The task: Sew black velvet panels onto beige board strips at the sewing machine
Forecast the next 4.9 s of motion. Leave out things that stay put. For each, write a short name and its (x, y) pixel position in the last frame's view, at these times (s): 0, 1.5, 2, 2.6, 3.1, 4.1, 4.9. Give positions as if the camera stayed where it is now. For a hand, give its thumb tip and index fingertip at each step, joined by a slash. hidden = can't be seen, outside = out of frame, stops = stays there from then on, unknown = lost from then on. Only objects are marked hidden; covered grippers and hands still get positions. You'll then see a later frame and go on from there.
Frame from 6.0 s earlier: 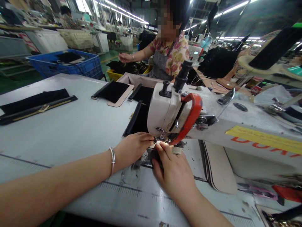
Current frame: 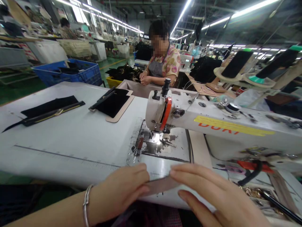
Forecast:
black velvet zipper panel: (52, 110) (52, 110) (52, 110) (46, 108) (103, 146) (133, 175) (132, 173)
beige board strip: (161, 185) (149, 175) (148, 165) (147, 162) (149, 171) (155, 176) (154, 176)
left hand: (148, 187)/(144, 191) (146, 151)/(152, 146) (121, 135)/(126, 132) (45, 117)/(54, 111) (101, 126)/(94, 125) (149, 136)/(150, 137) (148, 147)/(152, 142)
right hand: (195, 186)/(184, 172) (163, 166)/(155, 164) (158, 160)/(150, 151) (157, 160)/(149, 151) (157, 154)/(149, 145) (157, 154)/(152, 139) (157, 154)/(152, 141)

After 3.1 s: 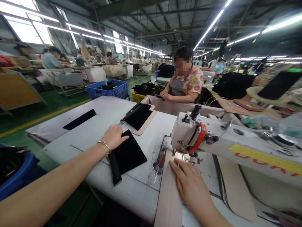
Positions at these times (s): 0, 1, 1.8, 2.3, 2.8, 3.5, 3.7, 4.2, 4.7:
black velvet zipper panel: (126, 154) (155, 192) (156, 189) (156, 186) (162, 170) (163, 159) (163, 152) (163, 143) (164, 136)
beige board strip: (170, 192) (178, 201) (177, 200) (177, 197) (177, 191) (176, 180) (176, 169) (178, 157) (177, 155)
left hand: (128, 135)/(122, 134) (171, 152)/(172, 153) (169, 164)/(173, 159) (169, 165)/(174, 161) (162, 213)/(175, 202) (163, 193)/(171, 196) (163, 184)/(172, 187) (167, 167)/(173, 168) (171, 156)/(173, 158)
right hand: (180, 175)/(171, 162) (179, 175)/(174, 156) stops

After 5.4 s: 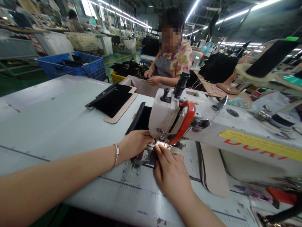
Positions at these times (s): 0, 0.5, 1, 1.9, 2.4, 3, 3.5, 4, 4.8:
black velvet zipper panel: (142, 121) (141, 121) (140, 106) (145, 100) stops
beige board strip: (215, 170) (215, 170) (213, 162) (231, 182) (194, 197) (129, 224) outside (147, 214) (147, 195)
left hand: (152, 141)/(154, 144) (150, 142)/(154, 144) (145, 126)/(147, 128) (142, 150)/(148, 144) (139, 168)/(136, 154) (130, 196)/(137, 188) (135, 204)/(146, 193) (145, 167)/(146, 154) (148, 155)/(155, 146)
right hand: (159, 162)/(156, 146) (159, 163)/(155, 148) (206, 171)/(218, 160) (224, 201)/(238, 180) unknown

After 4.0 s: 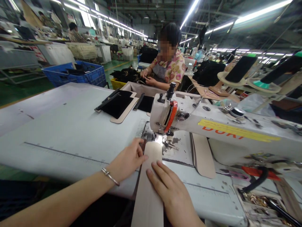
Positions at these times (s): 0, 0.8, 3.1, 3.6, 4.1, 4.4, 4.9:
beige board strip: (150, 188) (149, 178) (149, 142) (150, 176) (149, 175) (152, 177) (154, 177)
black velvet zipper panel: hidden hidden outside (94, 151) (98, 158) (129, 174) (134, 172)
left hand: (148, 156)/(148, 146) (149, 148)/(154, 141) outside (116, 163)/(117, 164) (114, 134)/(108, 132) (145, 137)/(145, 138) (151, 137)/(152, 139)
right hand: (158, 187)/(147, 173) (158, 166)/(150, 156) unknown

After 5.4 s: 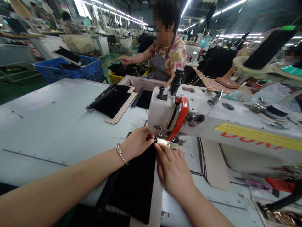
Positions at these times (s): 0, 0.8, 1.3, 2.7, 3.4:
beige board strip: (157, 189) (157, 189) (157, 176) (160, 143) (159, 141)
black velvet zipper panel: (132, 180) (132, 180) (137, 163) (140, 126) (140, 120)
left hand: (152, 139)/(154, 140) (150, 156)/(156, 148) (148, 173)/(156, 163) (151, 151)/(155, 151) (151, 140)/(154, 143)

